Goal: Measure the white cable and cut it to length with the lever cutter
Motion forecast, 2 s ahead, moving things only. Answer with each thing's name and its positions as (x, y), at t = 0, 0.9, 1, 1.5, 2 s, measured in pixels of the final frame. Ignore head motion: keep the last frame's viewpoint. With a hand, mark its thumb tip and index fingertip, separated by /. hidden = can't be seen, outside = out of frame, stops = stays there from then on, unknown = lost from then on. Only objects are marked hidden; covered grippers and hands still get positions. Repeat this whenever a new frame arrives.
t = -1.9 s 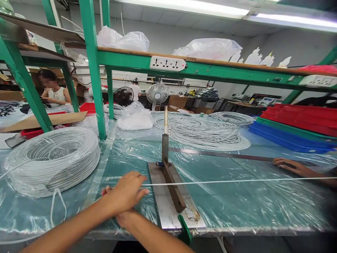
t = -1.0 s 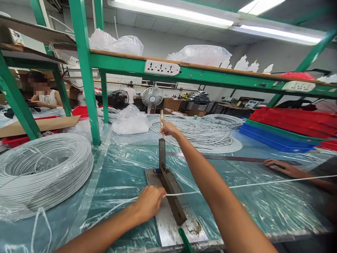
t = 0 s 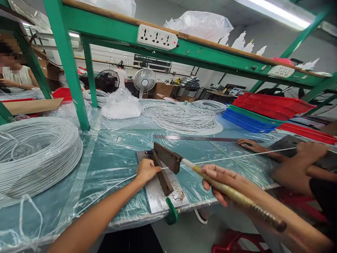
lever cutter handle: (211, 179) (199, 198) (197, 200) (169, 112) (155, 108)
white cable: (160, 169) (154, 170) (158, 163) (156, 173) (141, 165)
left hand: (161, 168)/(154, 170) (161, 166)/(150, 169) (161, 161)/(149, 167) (159, 172)/(157, 187) (143, 164)/(146, 179)

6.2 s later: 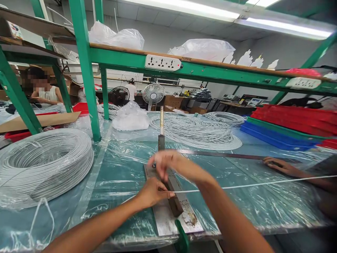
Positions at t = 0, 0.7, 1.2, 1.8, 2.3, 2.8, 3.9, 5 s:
lever cutter handle: (162, 125) (166, 123) (199, 141) (216, 220) (213, 219) (202, 232) (165, 121) (163, 125)
white cable: (171, 192) (168, 188) (170, 188) (169, 188) (170, 189) (166, 188) (160, 199) (163, 190)
left hand: (174, 193)/(170, 201) (168, 189)/(168, 194) (173, 186)/(163, 189) (173, 187)/(164, 191) (172, 187)/(163, 190) (173, 186)/(162, 189) (165, 196)/(153, 203) (167, 178)/(167, 167)
right hand: (156, 158)/(150, 165) (170, 109)/(163, 118) (212, 129)/(196, 138) (215, 230)/(203, 216) (205, 228)/(202, 225) (198, 244)/(203, 248) (177, 105)/(164, 112) (174, 125)/(151, 121)

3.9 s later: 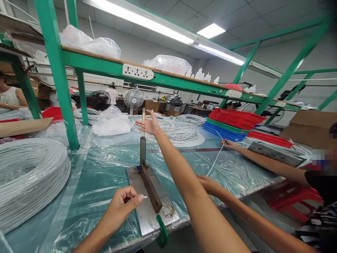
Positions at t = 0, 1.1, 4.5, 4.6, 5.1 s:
white cable: (140, 197) (141, 188) (114, 189) (134, 183) (148, 185)
left hand: (144, 193)/(134, 203) (145, 176)/(144, 166) (107, 187)/(108, 183) (134, 186)/(135, 184) (148, 185)/(146, 194)
right hand: (152, 110)/(143, 117) (149, 129)/(129, 125) (102, 185)/(95, 204) (100, 186)/(96, 203) (143, 133)/(140, 137)

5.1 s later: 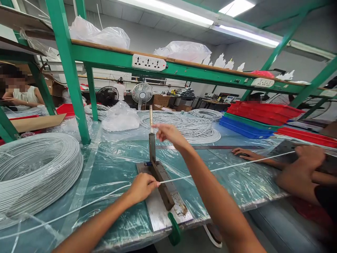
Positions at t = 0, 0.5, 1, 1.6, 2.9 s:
lever cutter handle: (152, 124) (152, 122) (176, 128) (204, 211) (198, 201)
white cable: (159, 183) (158, 186) (162, 184) (161, 184) (153, 179)
left hand: (160, 183)/(157, 191) (156, 187)/(159, 192) (164, 182)/(156, 187) (162, 183)/(156, 187) (157, 178)/(149, 186)
right hand: (155, 129)/(151, 132) (151, 110)/(148, 117) (188, 113)/(174, 123) (201, 213)/(191, 202) (207, 210)/(194, 200)

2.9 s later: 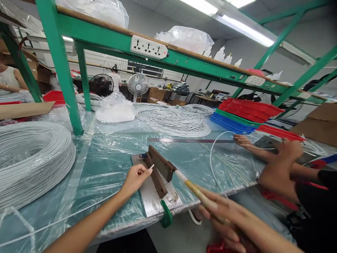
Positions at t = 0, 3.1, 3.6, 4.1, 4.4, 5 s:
lever cutter handle: (196, 190) (150, 115) (150, 115) (150, 115) (150, 115) (150, 112)
white cable: (150, 169) (142, 223) (122, 193) (149, 182) (157, 176) (153, 177)
left hand: (154, 169)/(146, 176) (131, 234)/(138, 225) unknown

